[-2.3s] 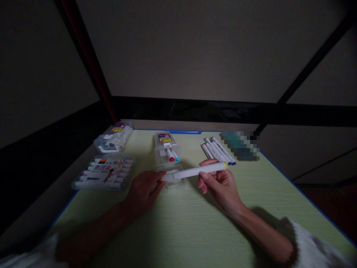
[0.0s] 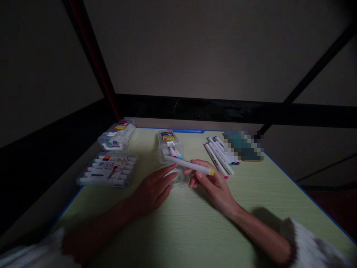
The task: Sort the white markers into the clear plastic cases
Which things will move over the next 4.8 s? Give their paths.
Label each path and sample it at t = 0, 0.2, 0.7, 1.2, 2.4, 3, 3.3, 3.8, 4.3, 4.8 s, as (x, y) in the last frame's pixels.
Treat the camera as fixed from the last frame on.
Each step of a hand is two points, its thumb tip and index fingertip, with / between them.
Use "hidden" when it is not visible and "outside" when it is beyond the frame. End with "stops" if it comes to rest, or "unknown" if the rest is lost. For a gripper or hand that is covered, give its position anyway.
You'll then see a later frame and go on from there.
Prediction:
white marker with yellow ends: (190, 165) (188, 165) (186, 166) (183, 167) (176, 167) stops
left hand: (170, 186)/(180, 176) (171, 186)/(179, 175) (170, 185)/(179, 173) (168, 183)/(179, 170) (167, 182)/(178, 165) stops
right hand: (197, 173)/(191, 163) (195, 174)/(188, 162) (194, 174)/(184, 162) (195, 176)/(185, 165) (189, 180)/(179, 169) (188, 180)/(180, 171) (187, 184)/(180, 173) (186, 184)/(180, 174) (186, 186)/(179, 176) (186, 185)/(181, 177)

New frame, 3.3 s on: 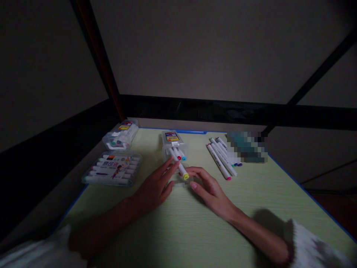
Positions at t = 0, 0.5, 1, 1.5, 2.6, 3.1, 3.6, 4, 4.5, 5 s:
right hand: (191, 184)/(184, 173) (190, 184)/(183, 174) (190, 186)/(183, 176) (190, 185)/(185, 177) (190, 185)/(180, 173) (192, 185)/(186, 181) (191, 187)/(186, 186) (190, 187)/(183, 183) (189, 188)/(178, 178) (188, 191)/(180, 188)

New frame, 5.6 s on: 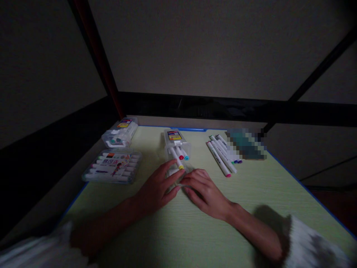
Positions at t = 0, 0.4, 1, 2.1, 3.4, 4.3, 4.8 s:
left hand: (178, 186)/(184, 172) (179, 184)/(185, 166) (179, 183)/(183, 165) (179, 183)/(180, 159) (179, 184)/(180, 159) (179, 184)/(180, 164) (180, 184)/(181, 159)
right hand: (186, 189)/(179, 188) (186, 189)/(177, 187) (185, 189)/(179, 189) (185, 190)/(179, 189) (185, 190)/(179, 190) (190, 179)/(186, 173) (188, 181)/(183, 177)

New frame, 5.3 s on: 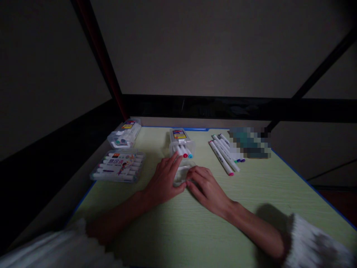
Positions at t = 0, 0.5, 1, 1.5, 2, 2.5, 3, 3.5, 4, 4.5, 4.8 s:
white marker with pink ends: (221, 157) (221, 157) (221, 157) (221, 157) (221, 157) (219, 153) (219, 154) (217, 154) (216, 151) (217, 147) (216, 145)
left hand: (183, 182)/(184, 157) (184, 184)/(185, 159) (181, 181)/(184, 162) (176, 178)/(180, 167) (176, 178)/(180, 170) stops
right hand: (187, 182)/(186, 186) (188, 180)/(187, 185) (196, 176)/(195, 181) (220, 160)/(221, 165) (225, 160)/(229, 165) (222, 161)/(228, 165) (219, 162)/(226, 164) (221, 162)/(225, 166) (218, 158)/(223, 165) (217, 155)/(221, 162) (217, 156)/(220, 163)

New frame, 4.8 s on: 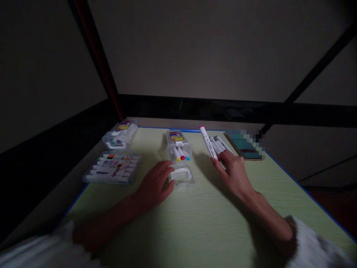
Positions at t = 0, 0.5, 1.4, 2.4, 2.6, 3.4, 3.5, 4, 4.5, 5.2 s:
white marker with pink ends: (211, 147) (209, 147) (203, 150) (189, 167) (188, 167) (188, 173) (188, 173) (188, 174) stops
left hand: (172, 180)/(175, 173) (172, 180)/(176, 173) (173, 182)/(180, 171) (169, 175)/(168, 159) (167, 175)/(167, 162) (172, 178)/(176, 173) (172, 178)/(176, 173) (172, 178)/(173, 177) stops
right hand: (212, 158)/(215, 165) (211, 159)/(214, 165) (209, 163)/(210, 166) (202, 171)/(204, 173) (203, 170)/(205, 172) (199, 177)/(204, 174) (199, 177)/(204, 174) (199, 178)/(203, 176) (199, 178)/(202, 178) (205, 162)/(209, 175)

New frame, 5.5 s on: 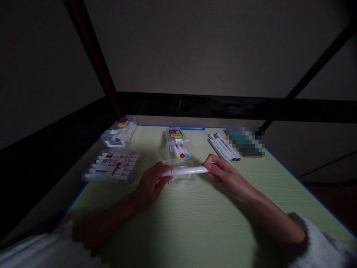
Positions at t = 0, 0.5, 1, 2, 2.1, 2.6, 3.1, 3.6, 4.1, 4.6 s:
white marker with pink ends: (187, 171) (188, 172) (190, 173) (187, 171) (188, 171) (188, 176) (190, 184) (188, 191) (181, 186) (178, 182)
left hand: (169, 174)/(172, 171) (174, 179)/(177, 172) (173, 180)/(174, 176) (165, 168)/(160, 186) (166, 170)/(161, 187) (175, 191)/(176, 179) unknown
right hand: (205, 163)/(210, 171) (207, 165)/(207, 170) (201, 173)/(204, 172) (209, 159)/(206, 159) (206, 162)/(203, 163) (209, 158)/(208, 164) (205, 161)/(204, 166) (194, 175)/(189, 161) (183, 189)/(181, 189) (181, 194)/(181, 203)

